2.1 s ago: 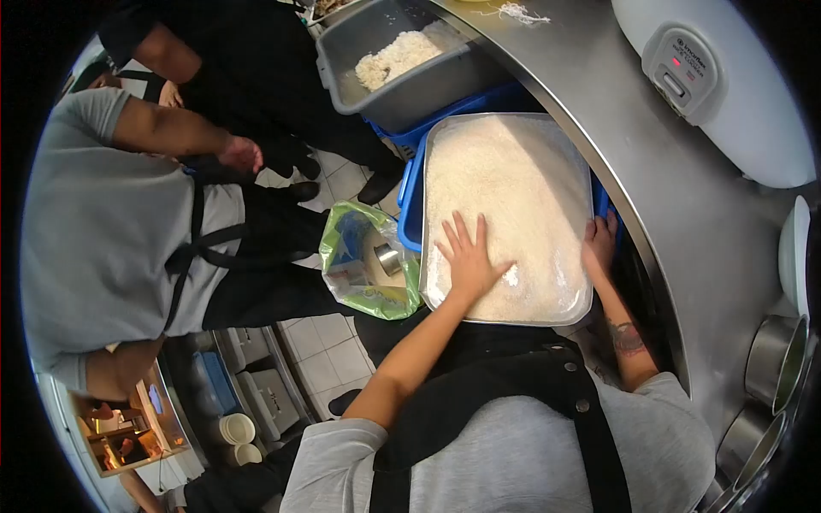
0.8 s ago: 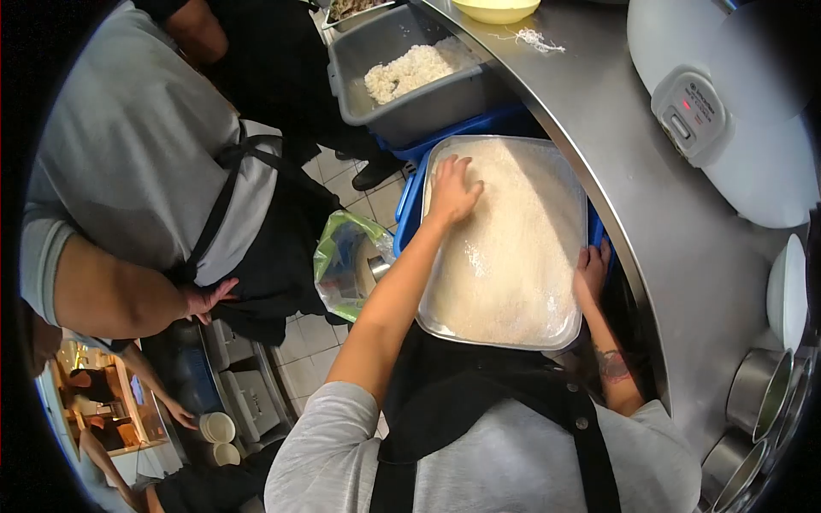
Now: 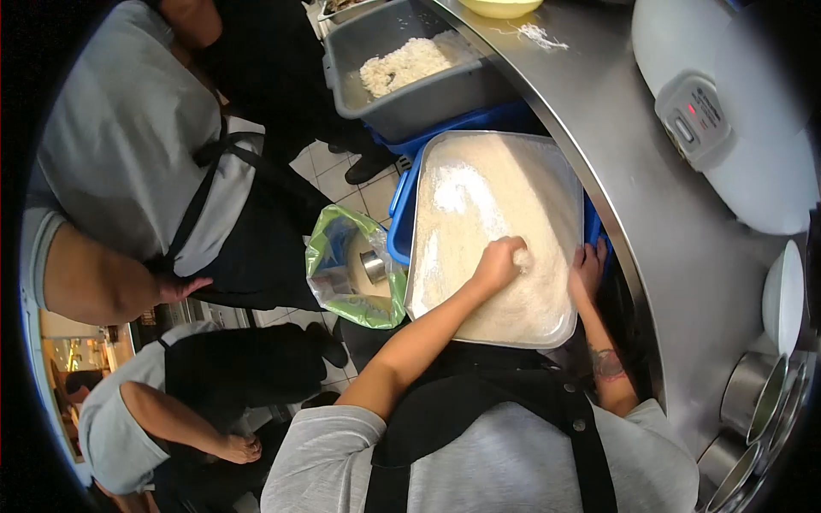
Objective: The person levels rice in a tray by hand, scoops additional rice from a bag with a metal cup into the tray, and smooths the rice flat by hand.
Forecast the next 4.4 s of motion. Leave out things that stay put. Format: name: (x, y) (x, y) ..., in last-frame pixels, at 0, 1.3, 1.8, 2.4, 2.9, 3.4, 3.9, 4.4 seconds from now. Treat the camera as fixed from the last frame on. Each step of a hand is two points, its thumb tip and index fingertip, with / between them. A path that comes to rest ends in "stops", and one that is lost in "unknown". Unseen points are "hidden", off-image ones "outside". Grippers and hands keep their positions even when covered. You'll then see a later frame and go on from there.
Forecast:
uncooked white rice: (498, 239) (506, 243) (518, 252) (506, 243) stops
left hand: (517, 264)/(524, 251) (498, 264)/(498, 254) (516, 224)/(528, 199) (470, 232)/(435, 210) (516, 299)/(522, 265) (496, 230)/(493, 203) (487, 260)/(497, 230) (523, 291)/(541, 263)

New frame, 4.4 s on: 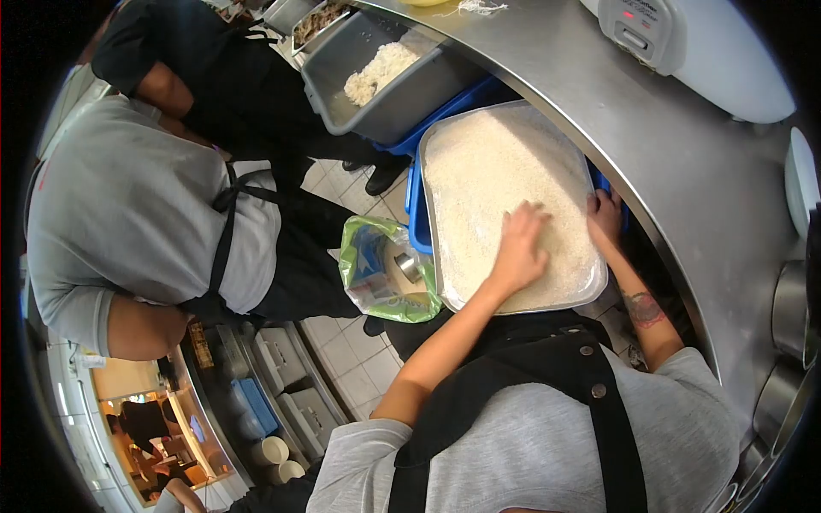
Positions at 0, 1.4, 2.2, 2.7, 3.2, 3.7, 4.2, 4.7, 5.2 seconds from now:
left hand: (538, 251)/(547, 219) (480, 218)/(509, 182) (476, 178)/(437, 162) (524, 278)/(527, 239) (500, 208)/(497, 189) (464, 195)/(468, 159) (561, 248)/(557, 215) (500, 208)/(496, 191) (480, 189)/(496, 166)

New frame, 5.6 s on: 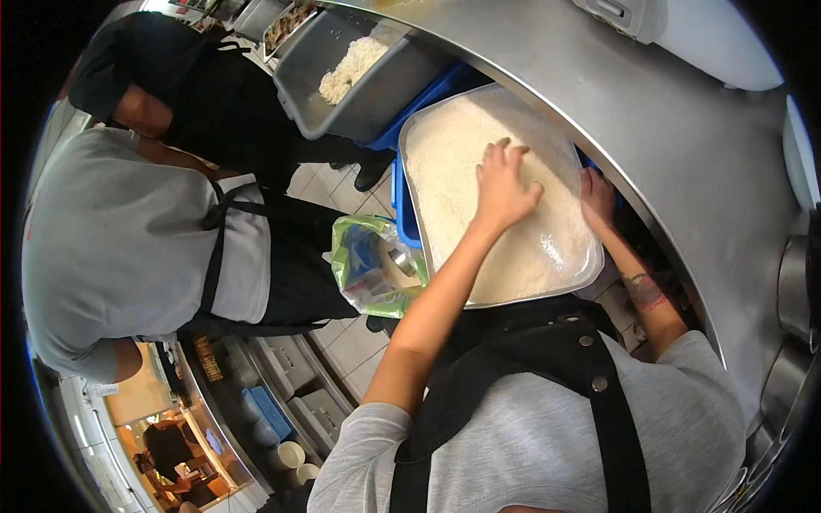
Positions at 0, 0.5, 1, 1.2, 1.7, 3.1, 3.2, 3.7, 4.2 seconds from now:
left hand: (534, 184)/(526, 149) (549, 171)/(542, 144) (488, 158)/(499, 140) (474, 141)/(482, 123) (513, 184)/(504, 163) (497, 192)/(504, 175) (484, 181)/(493, 160) (436, 145)/(454, 117) (437, 148)/(421, 139)

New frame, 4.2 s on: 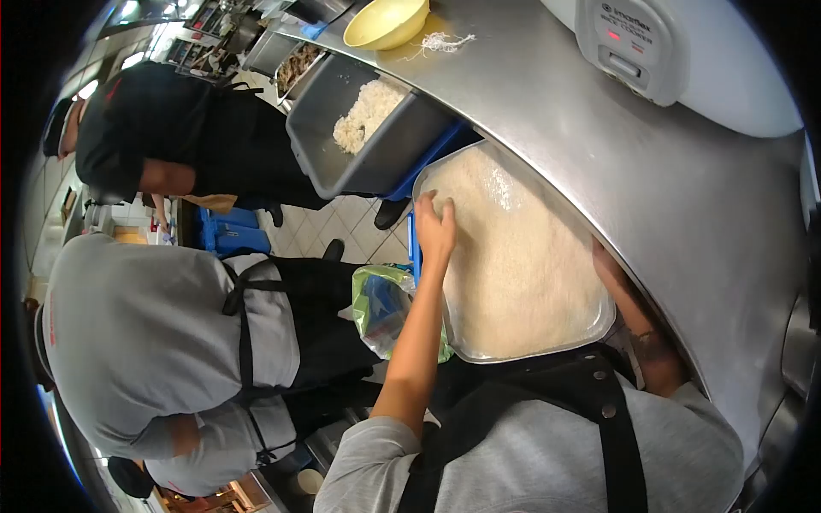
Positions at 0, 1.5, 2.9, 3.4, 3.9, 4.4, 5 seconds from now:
uncooked white rice: (513, 256) (510, 267) (512, 259) (518, 276) (512, 256) (510, 257) (506, 258)
left hand: (450, 203)/(434, 192) (479, 200)/(486, 180) (498, 237)/(495, 233) (450, 210)/(463, 181) (475, 253)/(443, 237) (508, 244)/(513, 235) (521, 264)/(518, 235)

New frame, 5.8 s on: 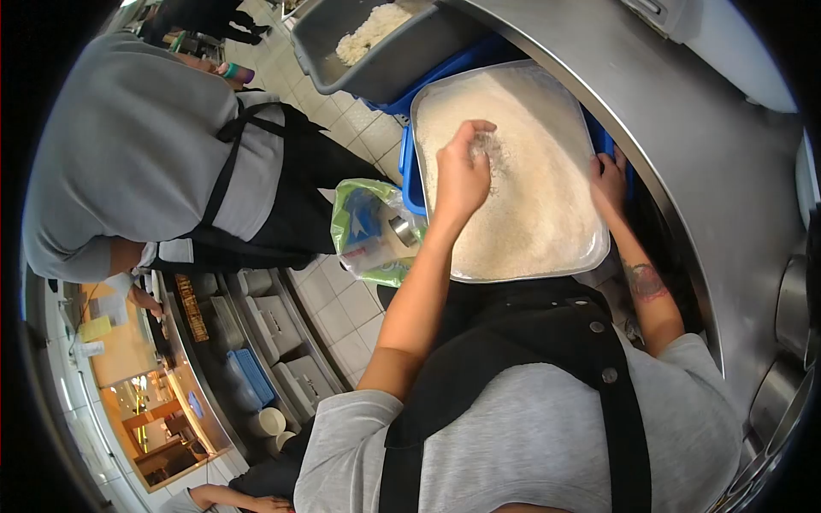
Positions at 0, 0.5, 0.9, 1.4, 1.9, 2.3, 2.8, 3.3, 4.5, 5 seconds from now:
left hand: (479, 157)/(491, 132) (501, 186)/(493, 126) (475, 193)/(441, 170) (526, 190)/(523, 166) (461, 144)/(453, 115) (504, 160)/(496, 126) (556, 172)/(557, 144) (489, 177)/(490, 167) (534, 245)/(539, 213) (509, 168)/(507, 146)

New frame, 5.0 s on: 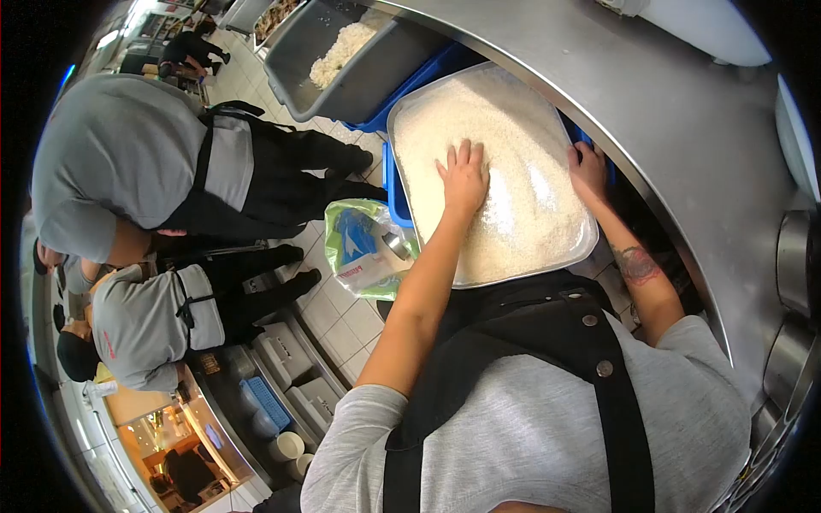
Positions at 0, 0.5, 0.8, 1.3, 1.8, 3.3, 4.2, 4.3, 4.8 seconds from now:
left hand: (487, 172)/(483, 150) (468, 192)/(473, 171) (439, 165)/(451, 135) (462, 179)/(466, 142) (544, 216)/(551, 188) (537, 223)/(544, 194) (516, 135)/(509, 114) (502, 137)/(497, 124) (499, 157)/(512, 147)

